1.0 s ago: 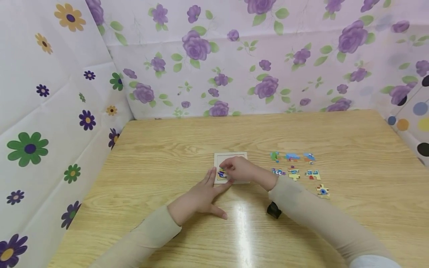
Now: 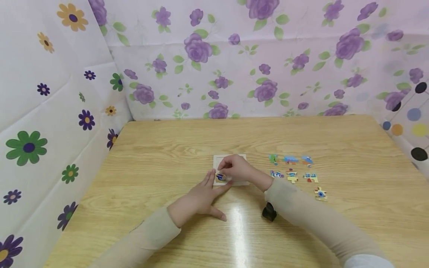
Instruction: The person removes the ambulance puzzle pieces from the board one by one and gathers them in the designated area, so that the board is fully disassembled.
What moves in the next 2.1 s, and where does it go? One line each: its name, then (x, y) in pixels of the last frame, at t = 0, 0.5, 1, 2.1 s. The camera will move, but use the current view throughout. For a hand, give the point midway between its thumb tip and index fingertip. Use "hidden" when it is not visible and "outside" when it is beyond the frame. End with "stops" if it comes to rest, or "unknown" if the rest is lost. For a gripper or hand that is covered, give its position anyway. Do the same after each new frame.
yellow and blue puzzle piece with wheel picture: (221, 177) (226, 172) (241, 172) (274, 185)
right hand: (218, 170) (224, 165) (238, 164) (269, 176)

